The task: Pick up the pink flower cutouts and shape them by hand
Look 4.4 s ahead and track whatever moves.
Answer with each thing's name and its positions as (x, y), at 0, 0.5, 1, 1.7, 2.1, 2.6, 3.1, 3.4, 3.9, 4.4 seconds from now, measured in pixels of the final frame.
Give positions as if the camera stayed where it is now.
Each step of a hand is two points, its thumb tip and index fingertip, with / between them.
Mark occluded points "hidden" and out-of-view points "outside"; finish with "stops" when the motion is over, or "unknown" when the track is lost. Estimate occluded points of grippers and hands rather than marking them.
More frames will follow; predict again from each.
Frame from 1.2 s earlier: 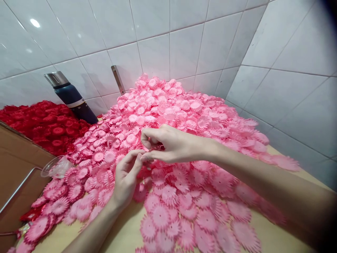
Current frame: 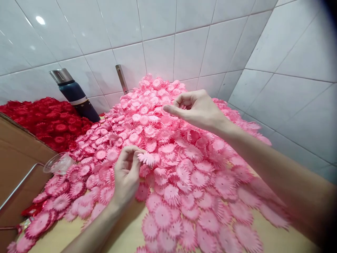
pink flower cutout: (148, 159) (150, 150) (148, 151) (148, 155) (134, 143) hidden hidden hidden hidden hidden
pink flower cutout: (142, 191) (142, 191) (142, 191) (142, 191) (142, 191) (142, 191) (140, 192) (140, 148) (145, 148) (121, 140)
left hand: (143, 155)/(142, 154) (149, 156)/(142, 153) (144, 153)/(144, 150) (143, 153)/(144, 157) (129, 146)/(128, 145) (128, 145)/(120, 133) (125, 144)/(112, 131) (134, 148)/(131, 138) (147, 152)/(145, 147) (122, 144)/(114, 140)
right hand: (162, 113)/(176, 118) (163, 131)/(164, 129) (150, 147)/(160, 142) (155, 119)/(172, 123) (167, 118)/(165, 115) (158, 128)/(160, 123) (145, 191)/(145, 196) (149, 149)/(143, 150) (153, 146)/(148, 150) (152, 178)/(144, 181)

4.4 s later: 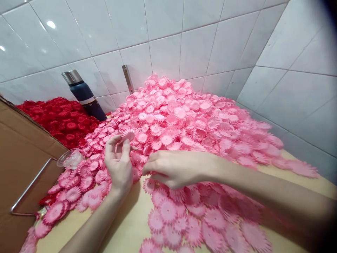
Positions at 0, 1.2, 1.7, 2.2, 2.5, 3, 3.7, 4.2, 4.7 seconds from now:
pink flower cutout: (128, 137) (126, 134) (130, 136) (140, 142) (142, 142) hidden hidden hidden hidden
pink flower cutout: hidden (147, 163) (149, 150) (149, 145) (149, 147) (150, 145) (156, 142) (162, 132) (151, 144)
left hand: (129, 140)/(122, 137) (127, 139)/(121, 135) (132, 140)/(128, 135) (145, 144)/(139, 137) (144, 144)/(137, 140) (150, 147)/(146, 137) (139, 141)/(132, 137) (146, 157)/(154, 151) (146, 147)/(141, 139)
right hand: (158, 174)/(150, 177) (147, 163)/(139, 156) (147, 147)/(147, 148) (152, 142)/(153, 137) (154, 151)/(157, 152) (156, 151)/(159, 139) (155, 143)/(158, 141) (157, 140)/(160, 131) (154, 147)/(157, 147)

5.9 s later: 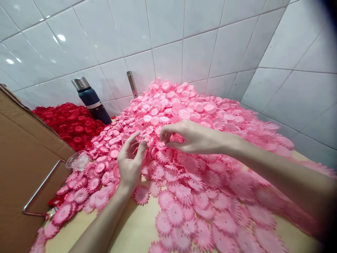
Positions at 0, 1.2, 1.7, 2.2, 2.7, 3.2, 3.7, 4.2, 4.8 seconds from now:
pink flower cutout: (161, 144) (165, 152) (148, 145) (163, 145) (160, 153) (162, 156) (166, 154) (164, 151) (167, 155)
left hand: (146, 142)/(141, 132) (166, 160)/(170, 153) (147, 145)/(145, 138) (156, 149)/(156, 144) (169, 161)/(161, 144) (166, 158)/(167, 155) (165, 156)/(165, 149) (169, 158)/(163, 144) (166, 155)/(162, 144)
right hand: (170, 145)/(164, 145) (165, 165)/(177, 153) (170, 146)/(178, 139) (166, 145)/(166, 143) (168, 134)/(173, 129) (168, 151)/(179, 156) (170, 162)/(174, 164) (169, 162)/(173, 165) (172, 163)/(173, 159)

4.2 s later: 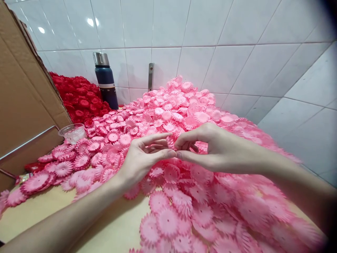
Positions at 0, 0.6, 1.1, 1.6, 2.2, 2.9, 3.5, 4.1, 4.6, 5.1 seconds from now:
pink flower cutout: (173, 143) (174, 149) (171, 149) (176, 144) (171, 144) (172, 145) (172, 146) (173, 145) (174, 146) (172, 151)
left hand: (177, 152)/(172, 136) (173, 148)/(170, 137) (176, 151)/(169, 140) (171, 142)/(172, 142) (174, 149)/(171, 147) (174, 150)/(171, 145) (175, 151)/(173, 145) (177, 153)/(174, 144) (179, 154)/(175, 145) (171, 149)/(168, 144)
right hand: (177, 156)/(178, 162) (180, 158)/(180, 155) (181, 158)/(171, 148) (179, 141)/(180, 147) (174, 144)/(175, 149) (177, 150)/(174, 145) (179, 150)/(179, 144) (175, 145)/(177, 142) (178, 145)/(177, 142) (181, 151)/(176, 147)

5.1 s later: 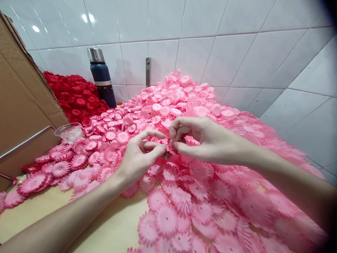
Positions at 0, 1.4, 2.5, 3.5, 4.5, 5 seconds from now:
pink flower cutout: (169, 148) (174, 146) (158, 150) (171, 149) (167, 143) (169, 142)
left hand: (169, 145)/(165, 140) (174, 147)/(168, 148) (155, 147)/(158, 148) (179, 154)/(174, 157) (171, 147)/(169, 140) (175, 150)/(168, 138)
right hand: (179, 147)/(173, 143) (176, 145)/(172, 147) (181, 138)/(193, 130) (173, 155)/(183, 148) (173, 149)/(195, 140) (174, 146)/(180, 145)

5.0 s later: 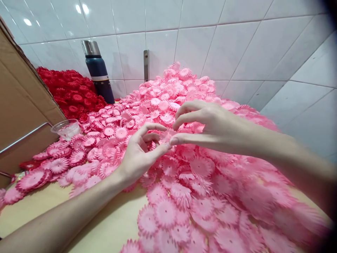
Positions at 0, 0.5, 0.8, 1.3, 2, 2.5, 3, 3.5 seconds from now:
pink flower cutout: (168, 136) (181, 131) (159, 136) (169, 136) (173, 138) (175, 141) (174, 141) (171, 144)
left hand: (174, 144)/(167, 132) (159, 142)/(159, 126) (167, 138)/(159, 126) (171, 139)/(167, 135) (174, 147)/(171, 137) (170, 137)/(171, 139) (176, 144)/(178, 136) (176, 143)/(179, 146)
right hand: (173, 140)/(178, 139) (181, 132)/(186, 127) (181, 121)/(187, 119) (175, 138)/(176, 141) (180, 136)/(176, 132) (179, 138)/(180, 139) (184, 133)/(182, 136) (185, 138)/(177, 143)

